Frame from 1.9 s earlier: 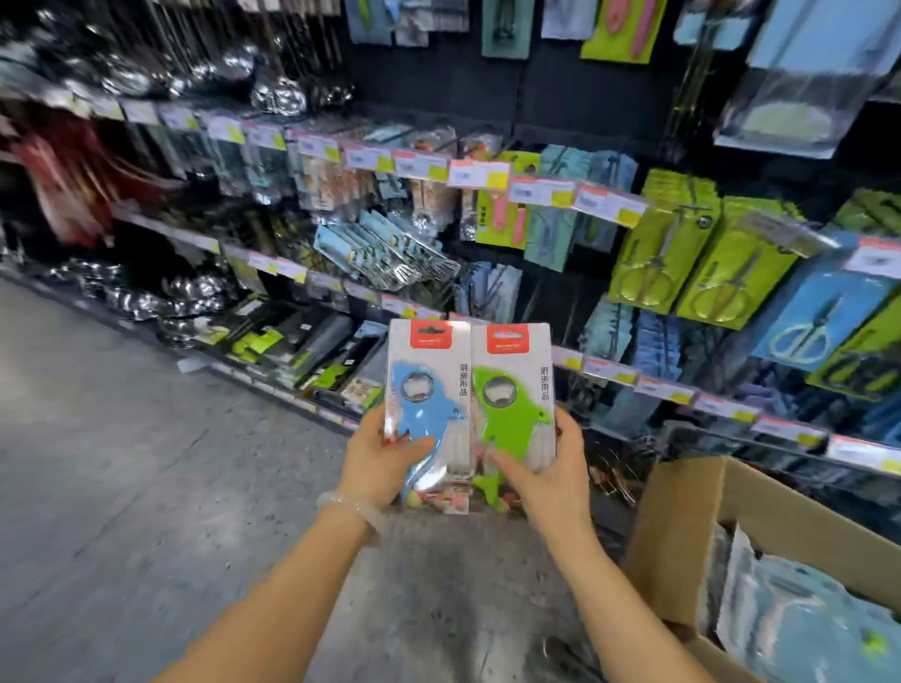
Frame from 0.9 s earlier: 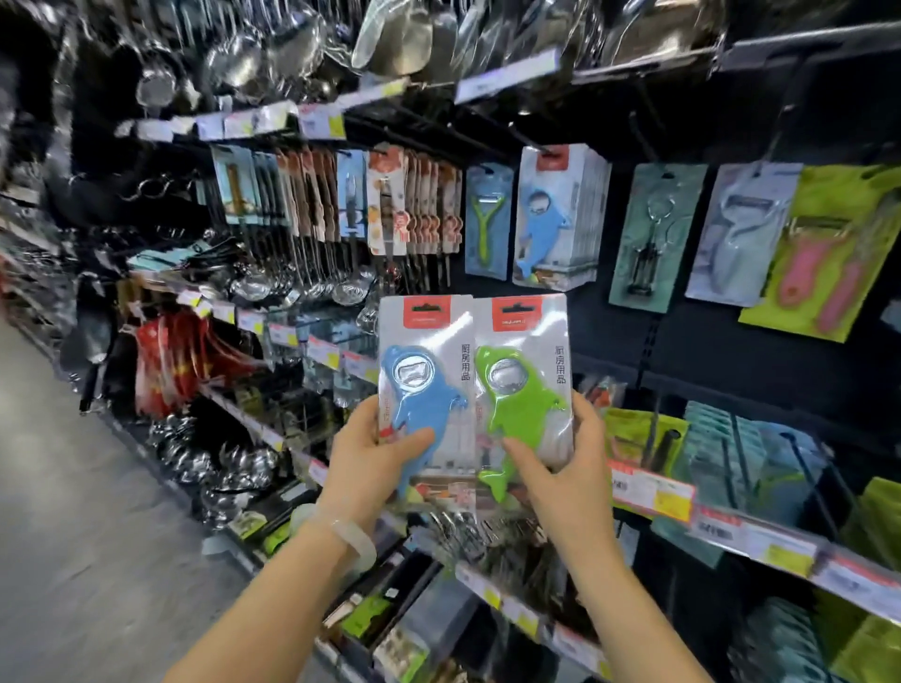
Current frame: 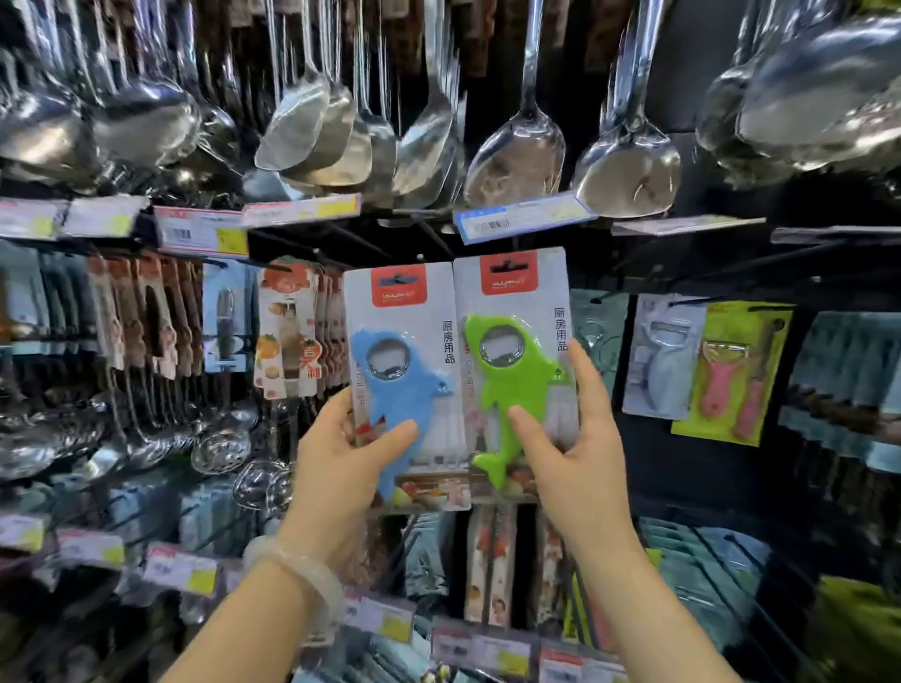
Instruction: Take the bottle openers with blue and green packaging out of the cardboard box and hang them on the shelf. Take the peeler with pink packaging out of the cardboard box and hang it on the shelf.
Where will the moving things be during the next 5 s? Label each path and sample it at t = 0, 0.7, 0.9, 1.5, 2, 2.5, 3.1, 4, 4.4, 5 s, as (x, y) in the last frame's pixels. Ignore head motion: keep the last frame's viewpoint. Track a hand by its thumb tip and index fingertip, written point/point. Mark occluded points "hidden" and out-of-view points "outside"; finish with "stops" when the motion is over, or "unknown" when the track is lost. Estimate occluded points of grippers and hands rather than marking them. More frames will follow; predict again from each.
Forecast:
blue dolphin bottle opener pack: (405, 387) (384, 403) (397, 413) (496, 367) (503, 380) (501, 348) (501, 348) hidden hidden hidden
green dolphin bottle opener pack: (517, 373) (506, 367) (501, 354) hidden hidden hidden hidden hidden hidden hidden
left hand: (414, 426)/(398, 384) (388, 432)/(374, 397) (400, 445)/(389, 408) (476, 396)/(483, 344) (481, 398)/(494, 357) (488, 448)/(458, 394) outside unknown
right hand: (513, 406)/(567, 335) (502, 381)/(548, 324) (494, 395)/(544, 348) (503, 387)/(551, 324) (510, 388)/(561, 331) (511, 423)/(558, 370) outside unknown

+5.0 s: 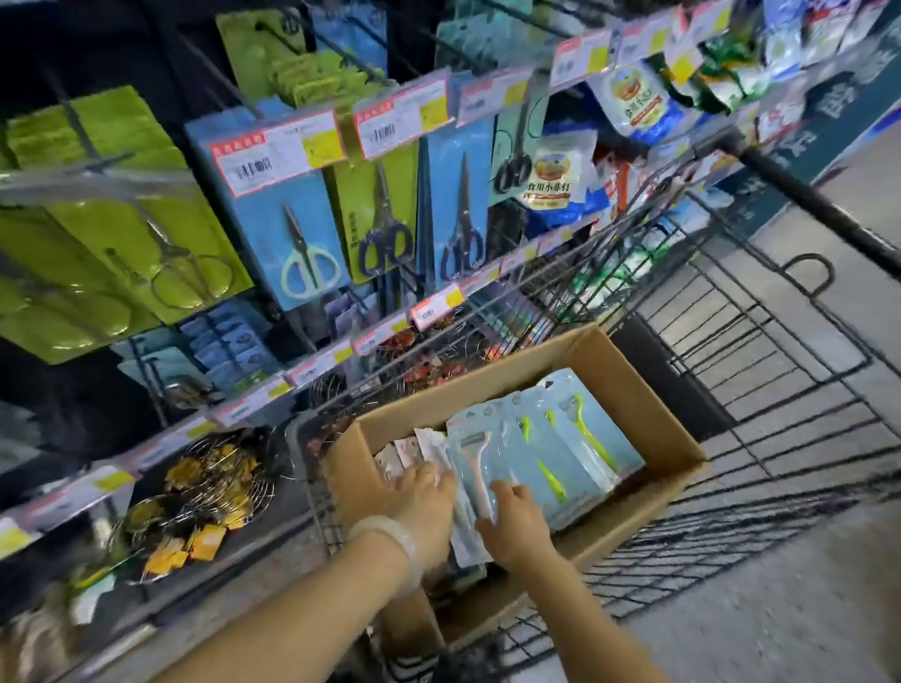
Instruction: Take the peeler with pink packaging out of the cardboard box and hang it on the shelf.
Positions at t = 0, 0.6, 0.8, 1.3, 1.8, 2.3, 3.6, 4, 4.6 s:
pink peeler on blue card: (481, 465) (481, 465) (481, 465) (488, 471) (485, 476) (462, 475) (282, 640) outside hidden
pink peeler on blue card: hidden hidden hidden hidden (514, 429) (507, 459) (401, 535) outside hidden
left hand: (442, 521)/(451, 464) (471, 512)/(451, 466) (471, 511)/(453, 469) (468, 513)/(450, 478) (494, 487)/(471, 470) (476, 480)/(461, 468) (294, 670)/(262, 651) outside unknown
right hand: (479, 518)/(492, 491) (504, 490)/(505, 470) (507, 477)/(506, 459) (508, 474)/(504, 474) (514, 479)/(511, 478) (506, 471)/(517, 456) (431, 564)/(422, 508) outside unknown

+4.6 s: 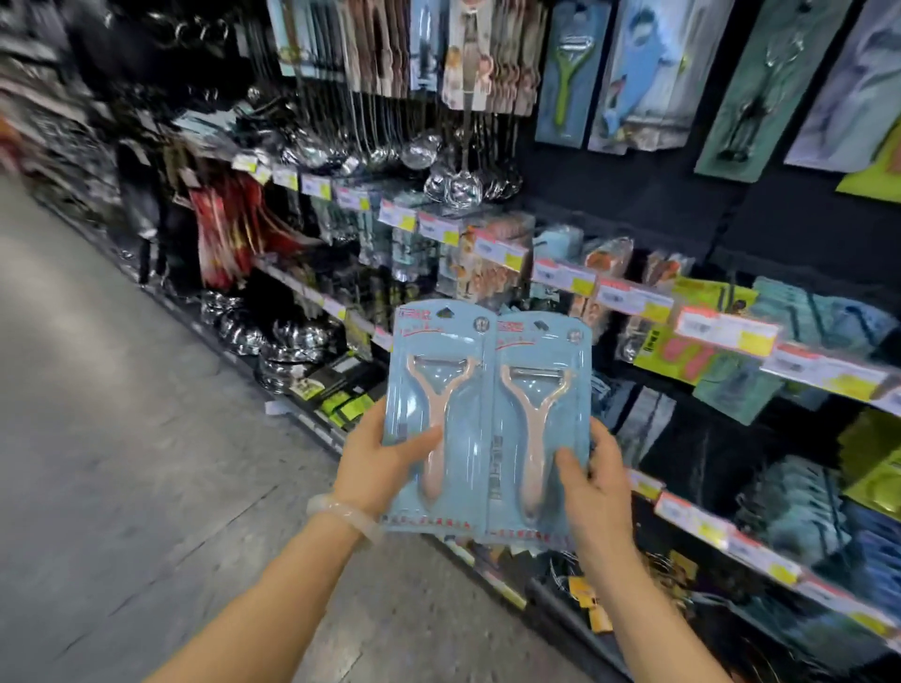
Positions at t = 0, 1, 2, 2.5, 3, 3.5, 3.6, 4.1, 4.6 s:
pink peeler on blue card: (436, 417) (427, 110) (432, 112) (476, 51) (503, 69) (523, 59) (523, 59) (523, 59) hidden
pink peeler on blue card: (538, 428) (504, 110) (516, 59) hidden hidden hidden hidden hidden hidden
left hand: (440, 432)/(431, 401) (415, 112)/(411, 86) (420, 114)/(416, 87) (456, 56)/(451, 10) (482, 59)/(478, 24) (495, 164)/(494, 130) (500, 180)/(509, 148) (575, 386)/(620, 353) outside
right hand: (561, 444)/(571, 410) (516, 119)/(528, 82) (510, 72)/(546, 47) (459, 48)/outside (489, 59)/(529, 17) (510, 152)/(540, 122) (513, 178)/(538, 144) (576, 419)/(634, 386) outside

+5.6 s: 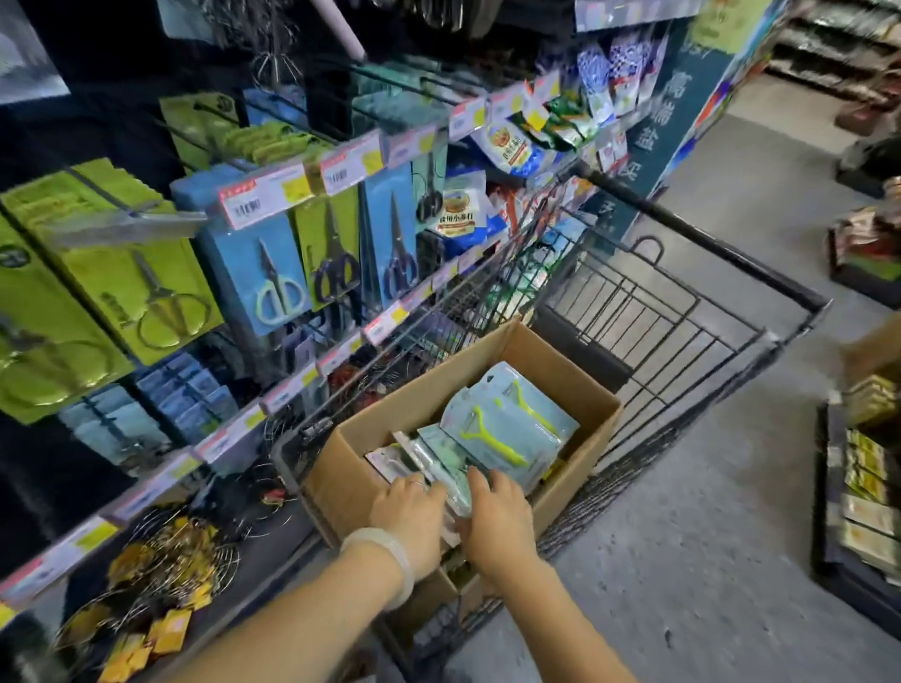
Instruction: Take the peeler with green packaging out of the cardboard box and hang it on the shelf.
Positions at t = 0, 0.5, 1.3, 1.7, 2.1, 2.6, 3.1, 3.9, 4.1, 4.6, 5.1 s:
green peeler on blue card: (493, 438) (493, 438) (482, 437) (459, 449) (455, 454) (448, 451) (388, 496) hidden hidden hidden hidden
green peeler on blue card: hidden hidden (519, 367) (519, 367) (506, 401) (502, 409) (460, 436) hidden hidden hidden hidden
left hand: (434, 531)/(436, 490) (458, 471)/(441, 437) (476, 457)/(447, 451) (476, 446)/(455, 444) (473, 443)/(447, 447) (466, 449)/(441, 444) (425, 499)/(373, 503) unknown
right hand: (460, 510)/(469, 461) (499, 444)/(496, 431) (518, 430)/(506, 432) (493, 450)/(483, 450) (500, 418)/(498, 405) (514, 413)/(511, 412) (475, 431)/(453, 421) outside unknown

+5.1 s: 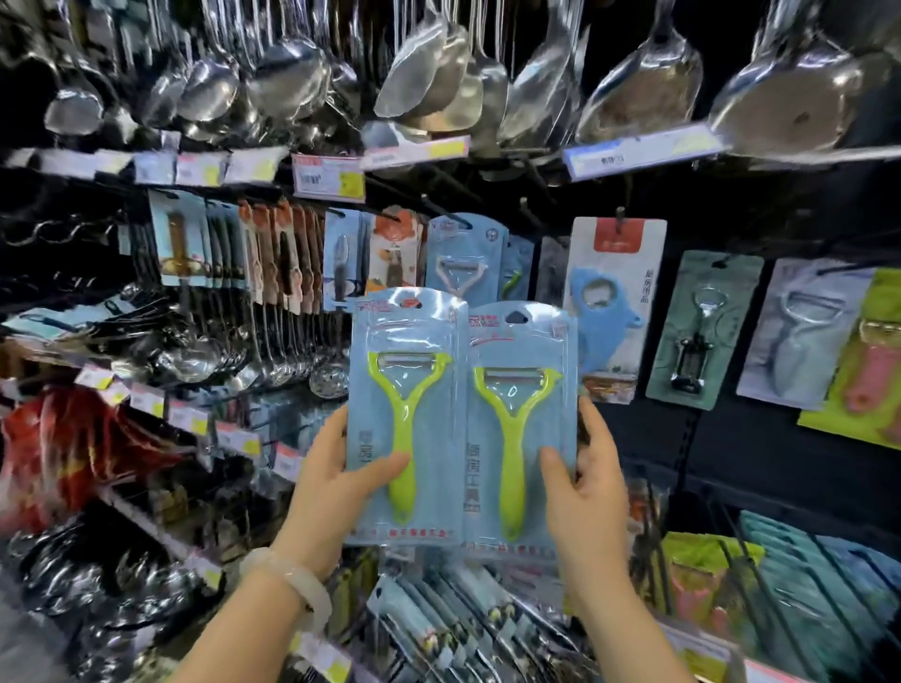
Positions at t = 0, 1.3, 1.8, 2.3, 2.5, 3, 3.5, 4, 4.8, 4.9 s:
green peeler on blue card: (405, 418) (358, 338) (402, 288) (405, 299) (419, 307) (447, 294) (447, 294) hidden hidden hidden
green peeler on blue card: (518, 430) (426, 282) hidden hidden hidden hidden hidden hidden hidden hidden
left hand: (404, 454)/(389, 404) (348, 365)/(339, 322) (388, 316)/(363, 259) (394, 318)/(367, 262) (402, 319)/(381, 266) (430, 380)/(435, 340) (537, 580)/(564, 510) outside unknown
right hand: (544, 446)/(571, 391) (387, 346)/(425, 310) (376, 312)/(425, 264) (391, 318)/(434, 271) (405, 320)/(456, 277) (448, 379)/(484, 340) (548, 613)/(566, 539) outside unknown

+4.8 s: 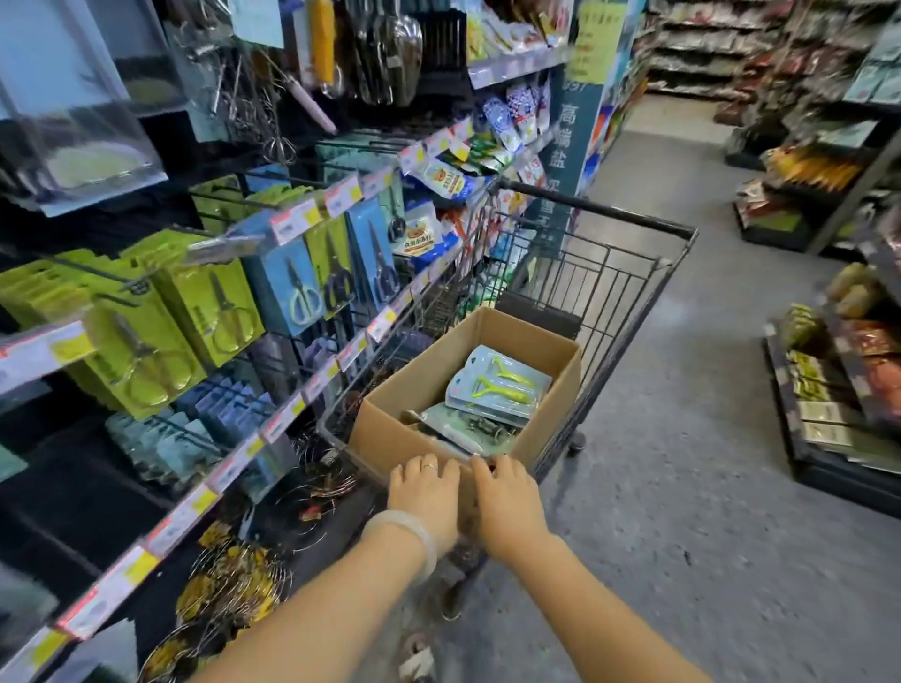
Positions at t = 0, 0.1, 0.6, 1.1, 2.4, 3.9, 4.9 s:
green peeler on blue card: (493, 393) (493, 393) (493, 393) (493, 393) (464, 408) (432, 417) outside
green peeler on blue card: hidden hidden hidden hidden (490, 367) (470, 379) outside
left hand: (447, 509)/(450, 454) (455, 473)/(460, 427) (451, 405)/(454, 382) (450, 399)/(444, 380) (462, 413)/(454, 420) (446, 397)/(422, 412) outside
right hand: (473, 503)/(472, 452) (485, 472)/(482, 428) (469, 405)/(472, 376) (469, 388)/(465, 375) (476, 397)/(482, 398) (477, 393)/(469, 376) outside

